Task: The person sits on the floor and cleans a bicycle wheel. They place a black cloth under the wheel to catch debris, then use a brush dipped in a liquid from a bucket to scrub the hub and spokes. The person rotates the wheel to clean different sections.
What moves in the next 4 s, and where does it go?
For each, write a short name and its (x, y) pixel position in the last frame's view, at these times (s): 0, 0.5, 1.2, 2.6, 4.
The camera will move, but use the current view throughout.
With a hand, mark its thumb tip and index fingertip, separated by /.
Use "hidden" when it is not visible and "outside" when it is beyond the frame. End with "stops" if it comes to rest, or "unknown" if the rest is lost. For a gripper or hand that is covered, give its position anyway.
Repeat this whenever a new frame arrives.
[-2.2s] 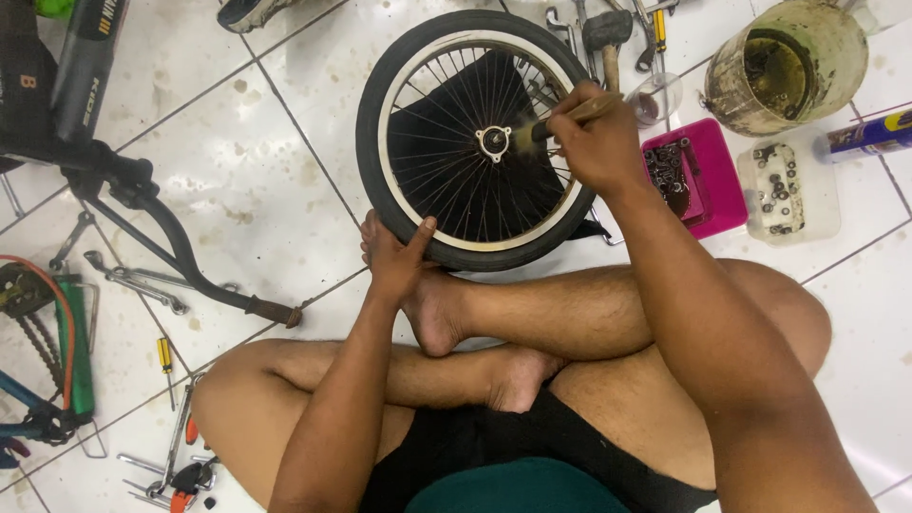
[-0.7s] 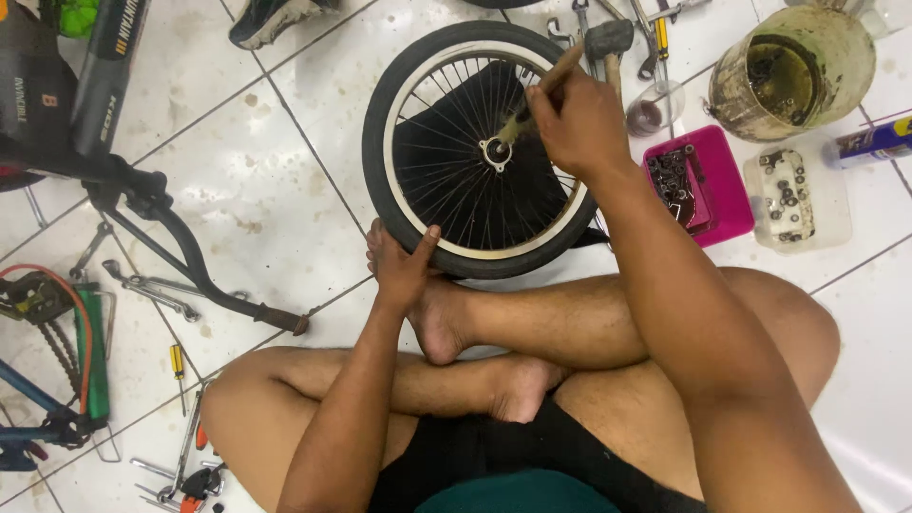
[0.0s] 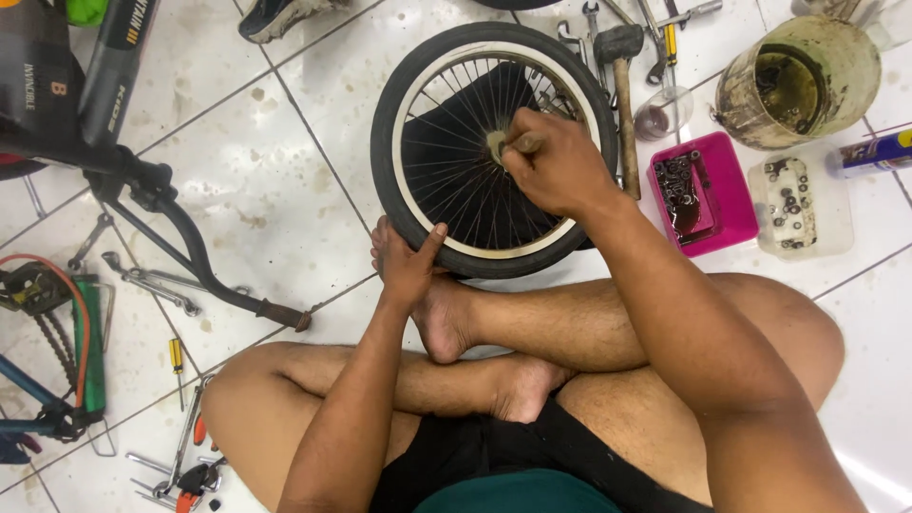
wooden-handled paintbrush: (516, 144) (527, 135) (525, 137) (706, 97) (544, 181)
right hand: (508, 146)/(512, 149) (517, 138)/(521, 138) (514, 142)/(512, 139) (699, 89)/(701, 96) (535, 186)/(538, 180)

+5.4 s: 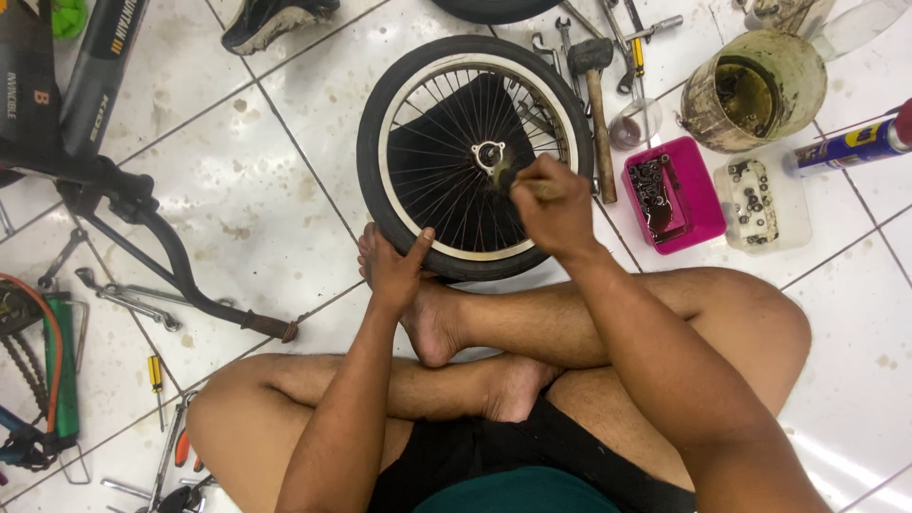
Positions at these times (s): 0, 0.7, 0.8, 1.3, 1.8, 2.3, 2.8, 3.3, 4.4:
wooden-handled paintbrush: (526, 184) (536, 170) (559, 152) (506, 172) (505, 180) (500, 175) (510, 170) (539, 92) (542, 117)
right hand: (517, 186)/(518, 183) (528, 168)/(527, 163) (555, 149)/(555, 145) (501, 177)/(502, 171) (494, 184)/(503, 184) (492, 184)/(497, 179) (504, 173)/(502, 173) (524, 75)/(524, 97) (525, 107)/(528, 123)

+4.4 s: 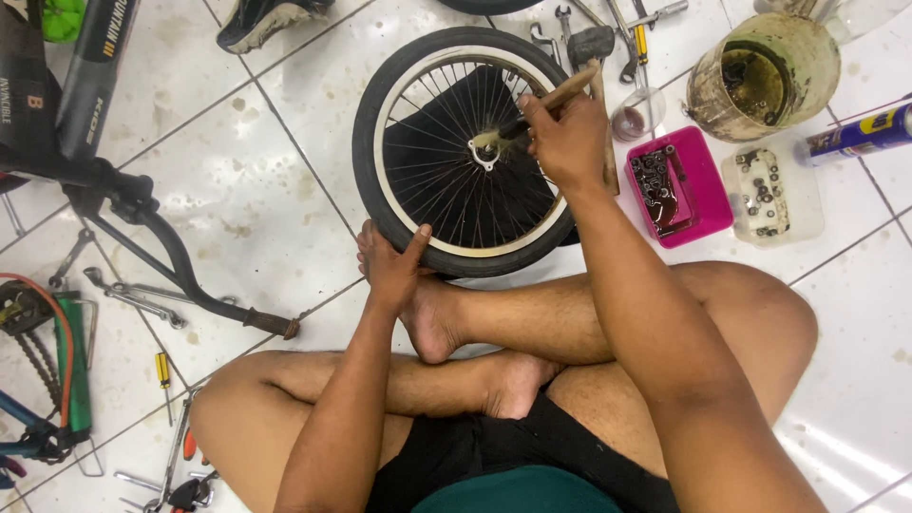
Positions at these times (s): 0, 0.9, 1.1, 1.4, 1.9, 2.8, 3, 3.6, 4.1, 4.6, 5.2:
wooden-handled paintbrush: (537, 108) (535, 113) (537, 106) (542, 105) (546, 104) (535, 107) (533, 111) (542, 102) (547, 106) (559, 100) (547, 99)
right hand: (519, 99)/(523, 115) (522, 102)/(522, 116) (522, 98)/(526, 110) (529, 94)/(531, 103) (531, 92)/(530, 108) (523, 97)/(522, 109) (521, 96)/(524, 107) (529, 91)/(531, 102) (533, 96)/(531, 103) (547, 86)/(544, 100) (533, 91)/(536, 102)

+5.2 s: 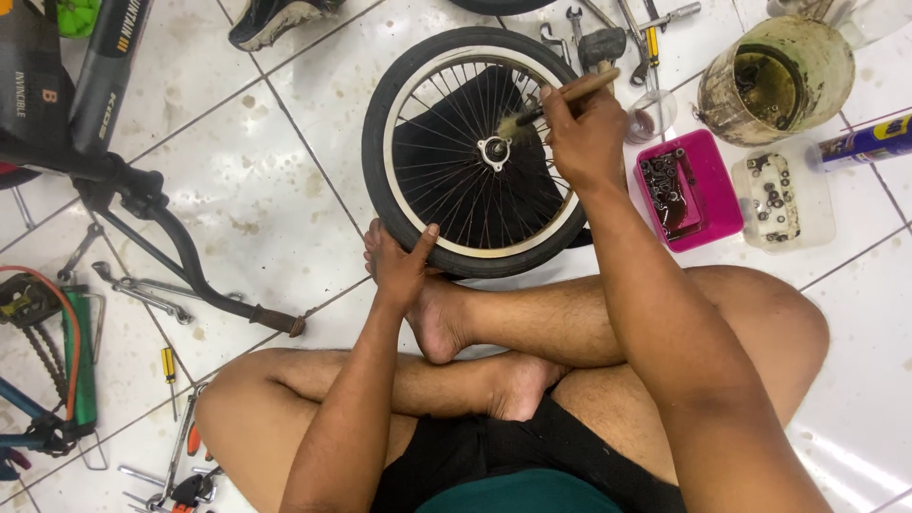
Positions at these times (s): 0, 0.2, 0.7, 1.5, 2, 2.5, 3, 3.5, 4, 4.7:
wooden-handled paintbrush: (559, 100) (532, 113) (545, 104) (531, 115) (548, 105) (582, 95) (546, 113) (552, 115) (694, 94) (705, 100)
right hand: (544, 91)/(548, 102) (517, 101)/(522, 115) (526, 93)/(534, 105) (518, 105)/(524, 113) (531, 93)/(539, 106) (570, 85)/(572, 89) (531, 110)/(536, 112) (539, 107)/(545, 112) (678, 92)/(686, 96) (704, 84)/(707, 91)

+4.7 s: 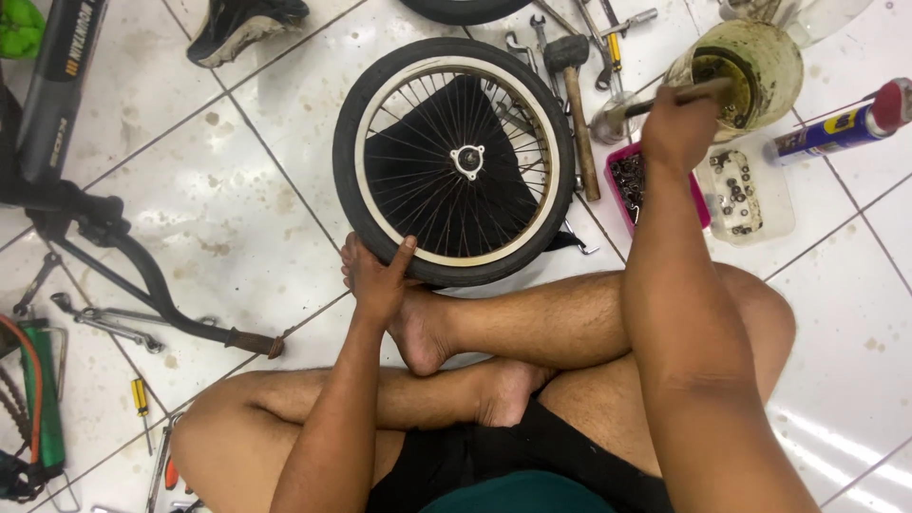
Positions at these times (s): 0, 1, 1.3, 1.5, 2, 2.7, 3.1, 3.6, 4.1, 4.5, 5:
wooden-handled paintbrush: (667, 101) (487, 154) (480, 159) (478, 151) (482, 154) (493, 148) (508, 128) (493, 147) (496, 140) (489, 142) (486, 150)
left hand: (409, 237)/(378, 223) (409, 230)/(378, 241) (412, 231)/(379, 243) (410, 228)/(382, 238) (411, 229)/(380, 239) (410, 228)/(382, 237) (408, 235)/(381, 222) stops
right hand: (665, 86)/(668, 93) (476, 140)/(478, 157) (467, 152)/(475, 160) (466, 145)/(470, 153) (469, 146)/(480, 157) (480, 144)/(487, 150) (497, 121)/(501, 131) (474, 139)/(482, 151) (482, 128)/(493, 143) (473, 131)/(487, 147) (473, 139)/(488, 155)

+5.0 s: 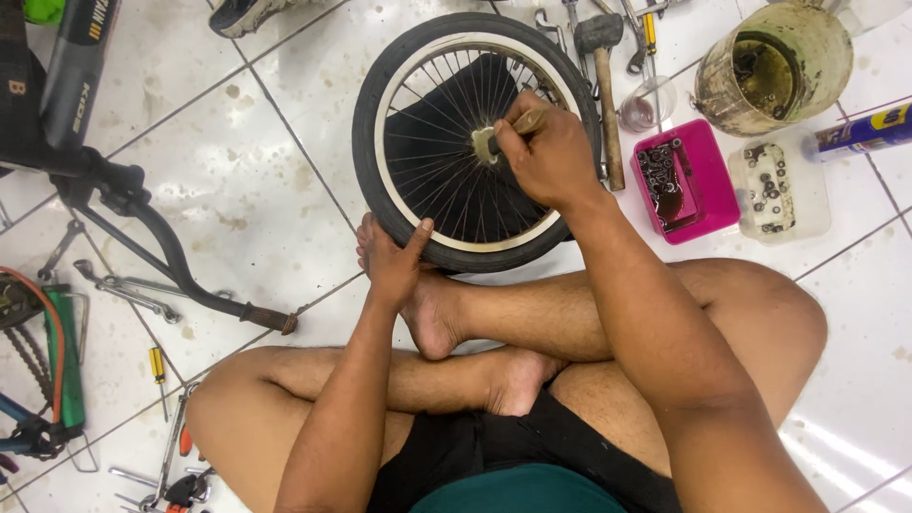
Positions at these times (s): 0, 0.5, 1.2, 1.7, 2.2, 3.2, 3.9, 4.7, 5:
wooden-handled paintbrush: (512, 133) (512, 128) (481, 148) (480, 154) (487, 153) (491, 135) (486, 152) (489, 143) (502, 134)
right hand: (498, 120)/(513, 137) (497, 116)/(509, 134) (473, 150)/(476, 153) (470, 158)/(479, 157) (477, 157)/(481, 154) (480, 136)/(490, 141) (475, 155)/(486, 159) (479, 142)/(492, 149) (494, 130)/(502, 140)

